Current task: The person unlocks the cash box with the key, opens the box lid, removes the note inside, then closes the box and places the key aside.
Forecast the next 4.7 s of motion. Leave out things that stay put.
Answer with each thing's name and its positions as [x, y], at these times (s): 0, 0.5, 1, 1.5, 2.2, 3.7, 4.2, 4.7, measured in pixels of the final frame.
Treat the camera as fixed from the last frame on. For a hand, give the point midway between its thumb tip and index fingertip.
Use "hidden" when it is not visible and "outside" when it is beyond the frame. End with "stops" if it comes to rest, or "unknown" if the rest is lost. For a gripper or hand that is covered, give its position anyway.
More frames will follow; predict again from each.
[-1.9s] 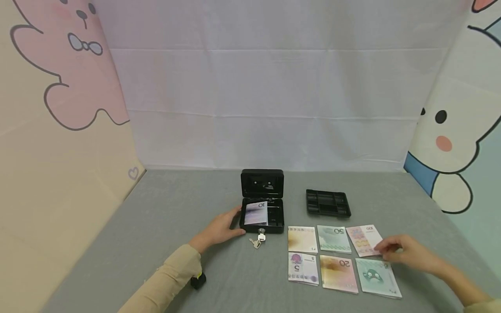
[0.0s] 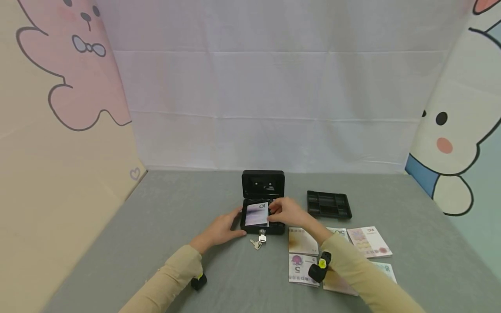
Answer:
purple-blue 10-yuan banknote: [257, 214] [257, 214] [256, 214] [255, 213] [260, 206] [308, 232] [317, 266] [311, 296]
right hand: [267, 215] [266, 211] [265, 209] [263, 207] [269, 200] [319, 223] [327, 255] [322, 285]

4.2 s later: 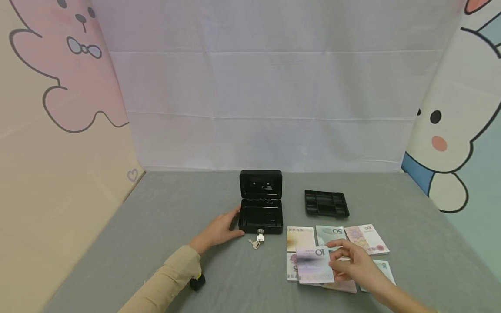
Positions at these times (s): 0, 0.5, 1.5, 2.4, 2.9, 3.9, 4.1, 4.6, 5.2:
purple-blue 10-yuan banknote: [315, 264] [309, 294] [304, 298] stops
black plastic coin tray: [326, 203] [326, 203] [326, 203] [326, 203] [326, 203] [324, 203] [324, 201] [319, 196] [297, 198]
right hand: [325, 254] [320, 284] [322, 281] [330, 211] [326, 202] [326, 205] [326, 204] [321, 199] [299, 202]

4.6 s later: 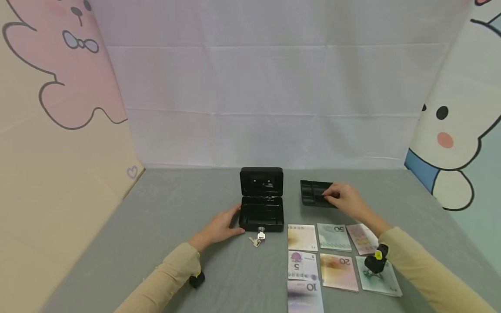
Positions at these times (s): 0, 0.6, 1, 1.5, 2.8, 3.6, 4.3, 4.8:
black plastic coin tray: [321, 194] [298, 197] [275, 202] [260, 206] [261, 210] stops
right hand: [323, 197] [300, 200] [277, 204] [260, 208] [264, 207] [285, 188] [279, 179] [279, 181]

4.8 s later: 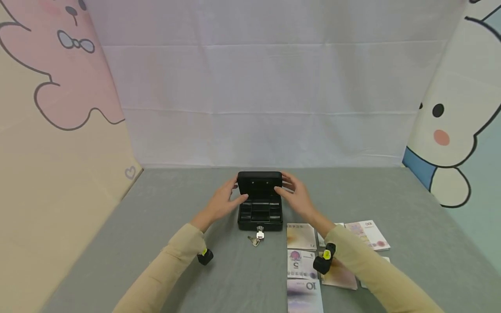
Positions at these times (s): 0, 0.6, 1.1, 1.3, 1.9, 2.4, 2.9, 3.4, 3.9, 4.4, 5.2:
left hand: [241, 184] [238, 189] [240, 201] [240, 206] [240, 212] stops
right hand: [277, 180] [279, 189] [279, 203] [279, 209] [279, 215] [274, 231] [262, 236] stops

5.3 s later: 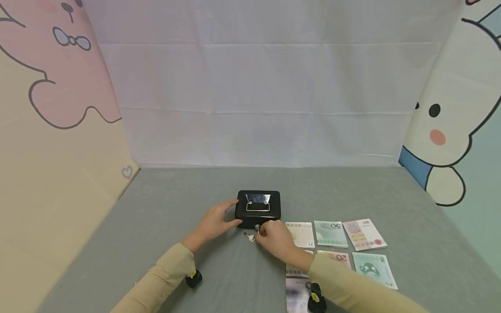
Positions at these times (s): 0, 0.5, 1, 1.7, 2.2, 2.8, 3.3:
small silver keys on a ring: [253, 236] [252, 237] [252, 235] [253, 235] [257, 234] [256, 247] [255, 251]
right hand: [259, 238] [260, 237] [258, 236] [257, 236] [259, 243] [252, 253] [253, 259]

